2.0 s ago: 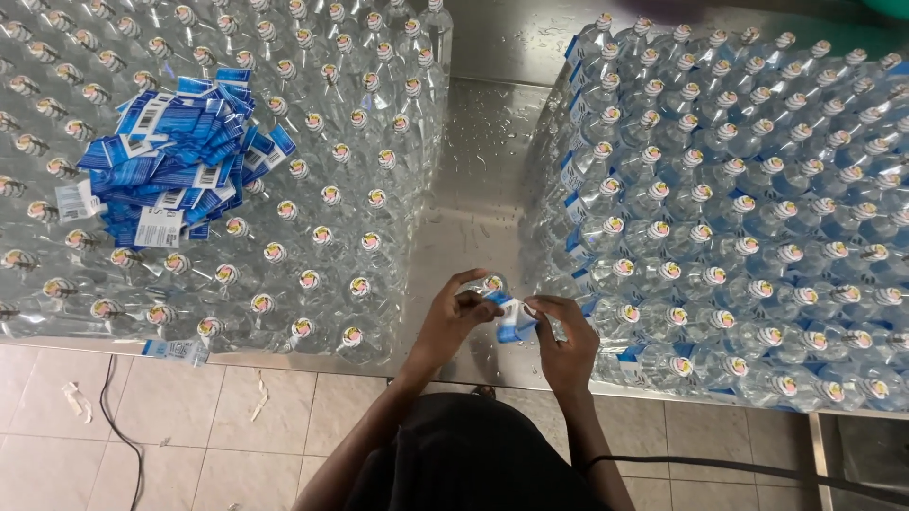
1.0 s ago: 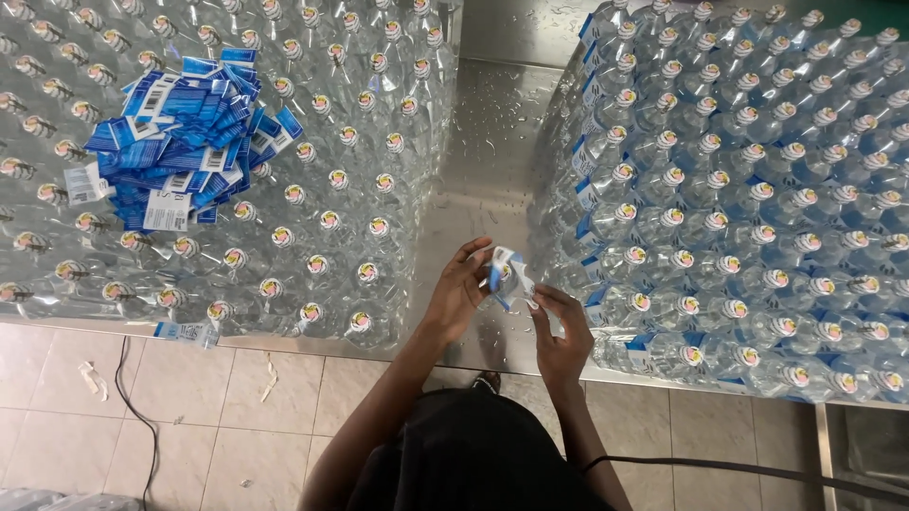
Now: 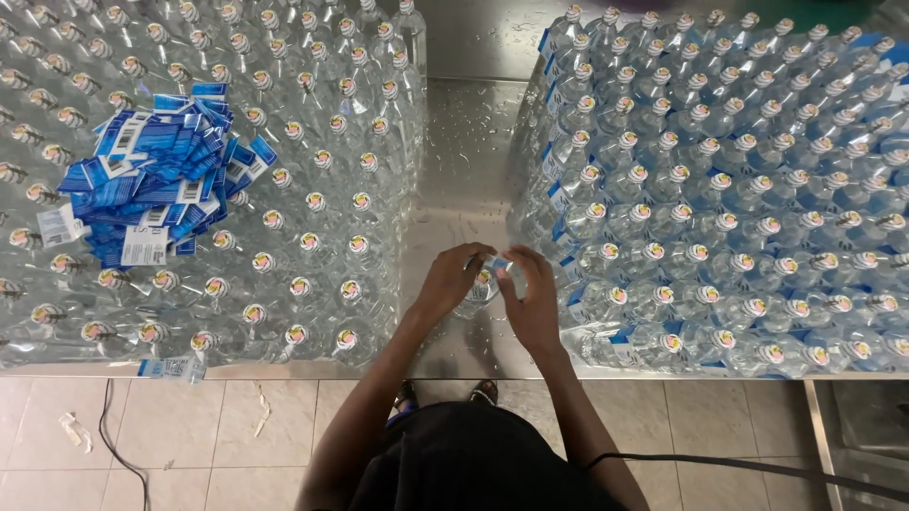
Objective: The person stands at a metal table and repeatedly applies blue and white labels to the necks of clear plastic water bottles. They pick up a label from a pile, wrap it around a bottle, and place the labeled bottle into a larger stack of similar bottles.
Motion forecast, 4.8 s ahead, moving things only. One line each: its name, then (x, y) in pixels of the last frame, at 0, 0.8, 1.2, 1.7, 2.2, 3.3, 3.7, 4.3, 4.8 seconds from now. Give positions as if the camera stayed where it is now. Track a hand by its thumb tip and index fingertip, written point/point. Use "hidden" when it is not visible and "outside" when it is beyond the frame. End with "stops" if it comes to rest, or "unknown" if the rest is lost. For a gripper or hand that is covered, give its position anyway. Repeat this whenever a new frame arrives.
clear plastic water bottle: (483, 288) (481, 285) (479, 286) (478, 286) (477, 287) (489, 306) (583, 352) (594, 346) (594, 346)
blue and white label: (494, 268) (477, 273) (477, 278) (476, 286) (476, 290) (485, 310) (565, 351) (579, 347) (579, 347)
left hand: (482, 255)/(495, 249) (469, 280)/(475, 250) (464, 283)/(473, 256) (460, 280)/(473, 258) (450, 282)/(467, 262) (446, 298)/(449, 294) (531, 375)/(534, 360) (412, 412)/(414, 407) (154, 282)/(150, 258)
right hand: (499, 273)/(504, 255) (492, 298)/(490, 267) (493, 296)/(493, 268) (481, 304)/(502, 269) (483, 308)/(502, 275) (464, 330)/(494, 298) (546, 366)/(598, 359) (457, 400)/(461, 376) (348, 363)/(377, 326)

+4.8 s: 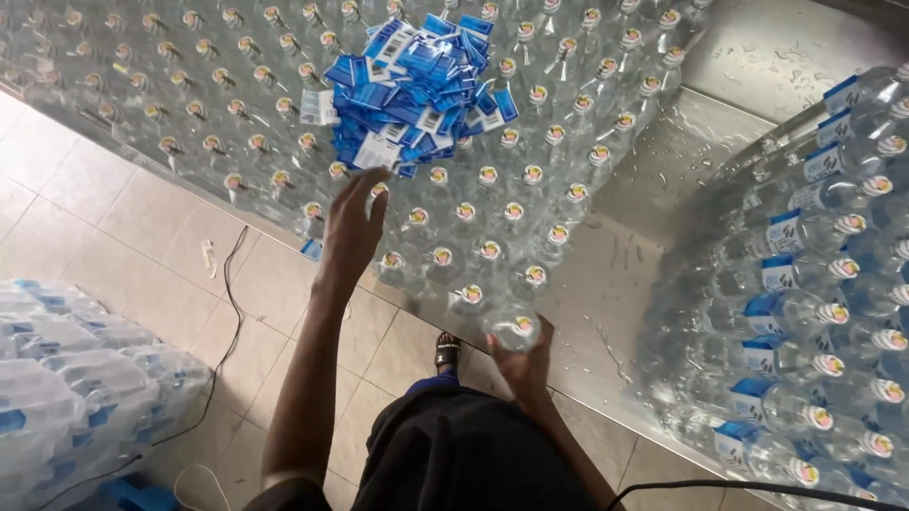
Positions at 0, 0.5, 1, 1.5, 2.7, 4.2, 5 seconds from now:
clear plastic water bottle: (516, 328) (603, 340) stops
blue and white label: (376, 153) (376, 149) (585, 332) (601, 372) (642, 366) (662, 363) (646, 370)
left hand: (383, 194)/(390, 171) (359, 172)/(368, 162) (568, 350)/(577, 362) (619, 350)/(623, 291) (650, 305)/(679, 333) (663, 360)/(633, 334) (677, 364)/(673, 341)
right hand: (487, 334)/(535, 316) (569, 340)/(653, 344) (648, 326)/(621, 283) (595, 368)/(624, 299) (689, 350)/(672, 376) (660, 373)/(717, 345) (659, 389)/(670, 385)

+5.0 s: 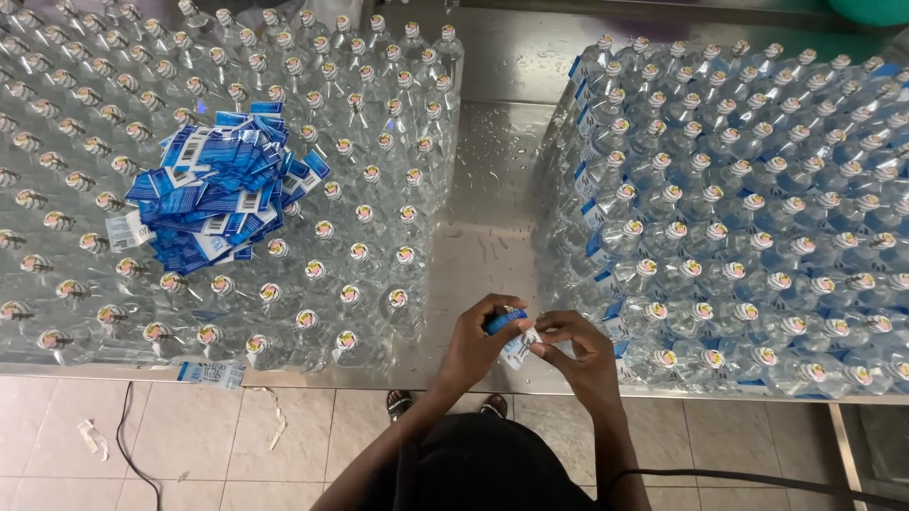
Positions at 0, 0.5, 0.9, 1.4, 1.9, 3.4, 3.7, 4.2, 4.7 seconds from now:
blue and white label: (514, 336) (523, 316) (525, 326) (510, 324) (517, 314) (503, 308) (504, 311) (504, 319) (502, 322)
left hand: (529, 320)/(523, 303) (513, 322)/(517, 296) (500, 308)/(518, 293) (514, 330)/(511, 285) (497, 303)/(502, 286) (485, 311)/(494, 286) (482, 314)/(492, 288) (481, 316)/(489, 291) (485, 325)/(488, 293)
right hand: (529, 348)/(537, 339) (544, 325)/(541, 326) (520, 360)/(530, 360) (514, 380)/(514, 363) (530, 353)/(532, 351) (519, 315)/(520, 294) (519, 321)/(517, 297) (513, 329)/(522, 301) (491, 345)/(523, 301)

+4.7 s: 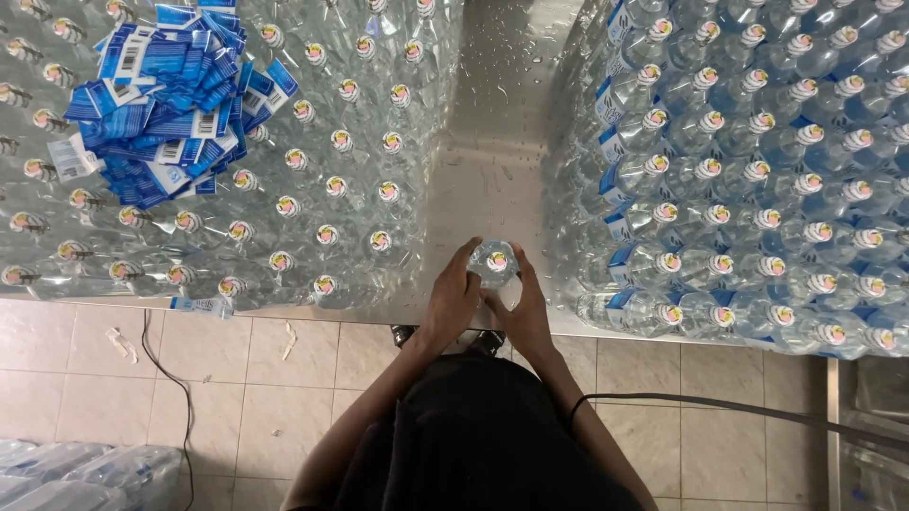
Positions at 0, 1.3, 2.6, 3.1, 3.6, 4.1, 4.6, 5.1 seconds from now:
clear plastic water bottle: (493, 267) (502, 262) (499, 200) outside outside stops
blue and white label: (491, 268) (505, 265) (485, 198) outside outside stops
clear plastic water bottle: (388, 250) (388, 250) (388, 250) (388, 250) (388, 250) (390, 253) (373, 254) (442, 246)
blue and white label: (168, 177) (168, 177) (168, 177) (168, 177) (168, 177) (168, 177) (179, 155) (156, 164)
left hand: (472, 270)/(478, 235) (463, 264)/(469, 236) (471, 241)/(468, 240) unknown
right hand: (477, 292)/(517, 245) (486, 288)/(513, 246) (477, 230)/(520, 218) (531, 21)/(583, 14) (537, 11)/(595, 12) (403, 271)/(408, 226) (346, 269)/(404, 236) (437, 269)/(503, 212)

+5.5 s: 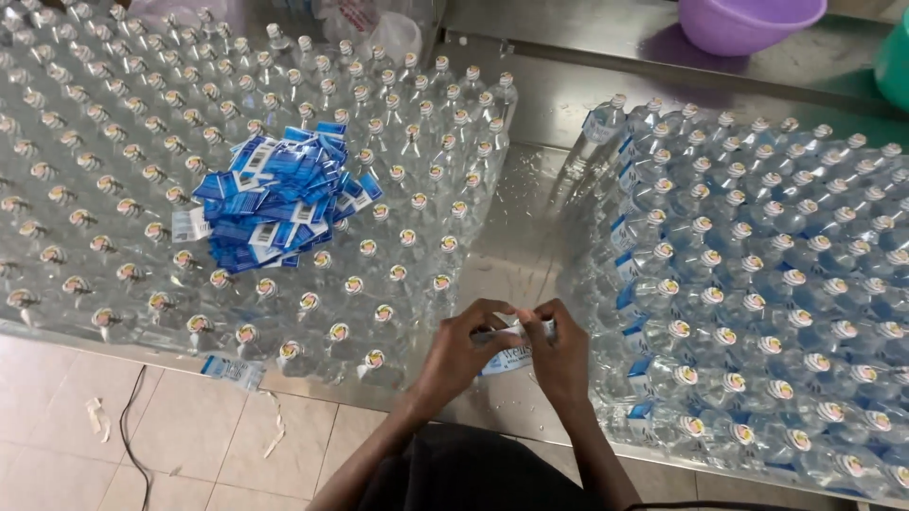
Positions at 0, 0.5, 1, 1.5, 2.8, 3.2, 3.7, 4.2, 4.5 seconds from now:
blue and white label: (511, 352) (531, 347) (548, 350) (570, 356) (546, 339) (522, 334) (526, 331) (518, 323) (514, 325)
left hand: (526, 340)/(516, 309) (536, 307)/(531, 348) (543, 337)/(532, 321) (550, 337)/(533, 329) (532, 325)/(531, 311) (508, 318)/(518, 307) (517, 323)/(518, 307) (508, 318)/(501, 303) (518, 327)/(512, 302)
right hand: (521, 309)/(530, 322) (540, 310)/(550, 339) (564, 318)/(575, 315) (548, 360)/(625, 330) (554, 359)/(559, 346) (549, 357)/(554, 348) (551, 348)/(556, 333) (531, 348)/(541, 327) (525, 346)/(553, 315)

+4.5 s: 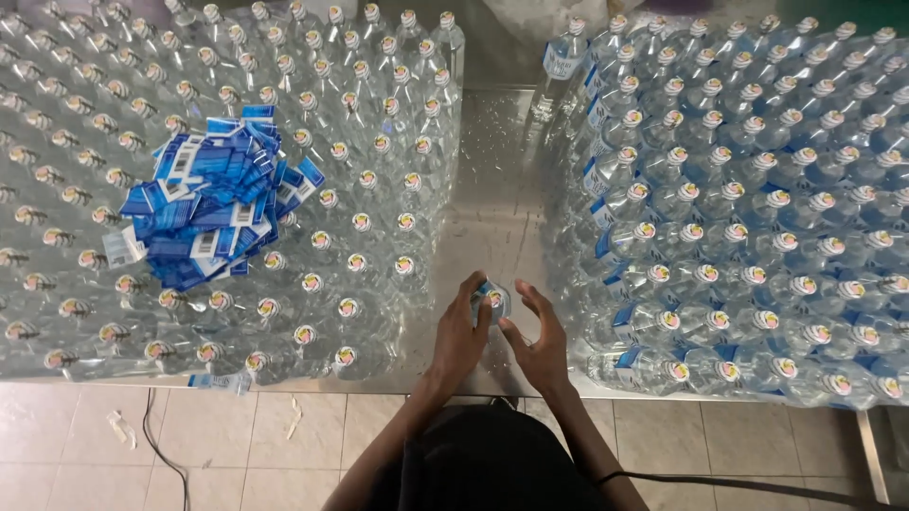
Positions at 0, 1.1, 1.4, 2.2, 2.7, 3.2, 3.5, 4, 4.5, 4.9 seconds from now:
clear plastic water bottle: (491, 305) (492, 303) (494, 305) (493, 305) (494, 307) (494, 308) (491, 307) (496, 304) (501, 298) (505, 288)
left hand: (488, 301)/(480, 274) (471, 297)/(474, 275) (475, 298)/(481, 275) (465, 292)/(483, 281) (468, 289)/(483, 283) (467, 296)/(481, 285) (460, 300)/(468, 285) (511, 328)/(477, 285) (482, 313)/(480, 310) (471, 306)/(468, 305)
right hand: (498, 320)/(524, 283) (489, 318)/(510, 282) (487, 320)/(509, 281) (481, 328)/(516, 284) (480, 328)/(514, 285) (485, 328)/(514, 287) (480, 335)/(519, 284) (481, 322)/(499, 294) (464, 322)/(501, 295) (481, 307)/(520, 284)

